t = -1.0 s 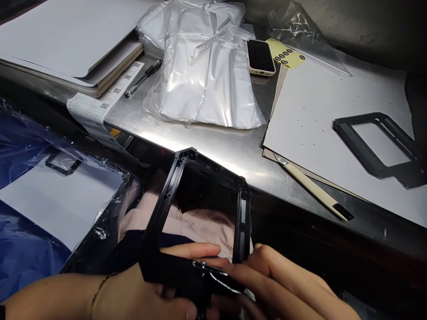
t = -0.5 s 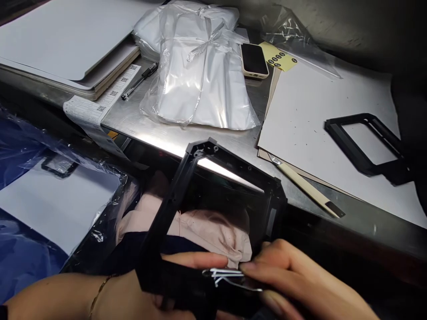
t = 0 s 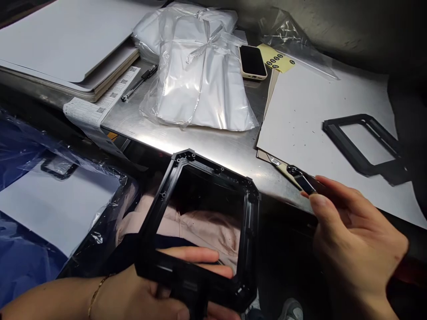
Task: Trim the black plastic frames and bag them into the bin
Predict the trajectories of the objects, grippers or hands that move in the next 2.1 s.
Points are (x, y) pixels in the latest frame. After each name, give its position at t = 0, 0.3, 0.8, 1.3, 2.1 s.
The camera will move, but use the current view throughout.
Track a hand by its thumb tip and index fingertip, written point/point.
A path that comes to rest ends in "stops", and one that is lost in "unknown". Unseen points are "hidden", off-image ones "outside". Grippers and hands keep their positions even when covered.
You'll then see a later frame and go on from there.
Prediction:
black plastic frame: (199, 229) (200, 227) (193, 217) (167, 229) (192, 182)
metal nail clipper: (304, 180) (306, 167) (323, 151) (323, 151) (298, 155)
right hand: (311, 192)/(316, 177) (301, 175)/(308, 164) (249, 217)/(235, 213) (241, 267)/(225, 257) (298, 166)/(295, 153)

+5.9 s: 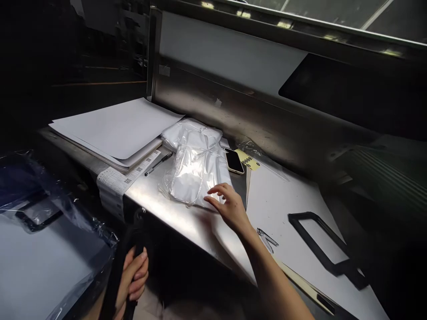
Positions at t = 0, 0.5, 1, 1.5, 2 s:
black plastic frame: (125, 271) (91, 295) (135, 319) outside outside
clear plastic bag: (199, 173) (200, 184) (205, 254) (206, 302) (209, 279)
left hand: (151, 251)/(145, 266) (147, 258)/(146, 263) (185, 280)/(177, 282) (146, 301)/(135, 301) outside/(173, 276)
right hand: (204, 198)/(202, 196) (214, 195)/(213, 201) (190, 287)/(191, 288) (231, 315)/outside (222, 295)/(219, 308)

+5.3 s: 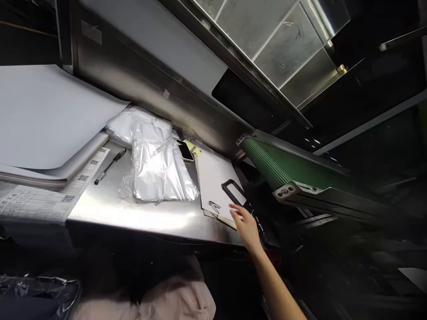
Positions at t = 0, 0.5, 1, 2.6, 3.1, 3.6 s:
black plastic frame: (235, 195) (228, 188) (192, 269) (172, 260) (171, 266) (170, 272)
right hand: (229, 209)/(229, 205) (228, 204)/(229, 200) (221, 301)/(217, 306) (243, 265)/(239, 262) (219, 209)/(218, 204) (216, 208)/(214, 204)

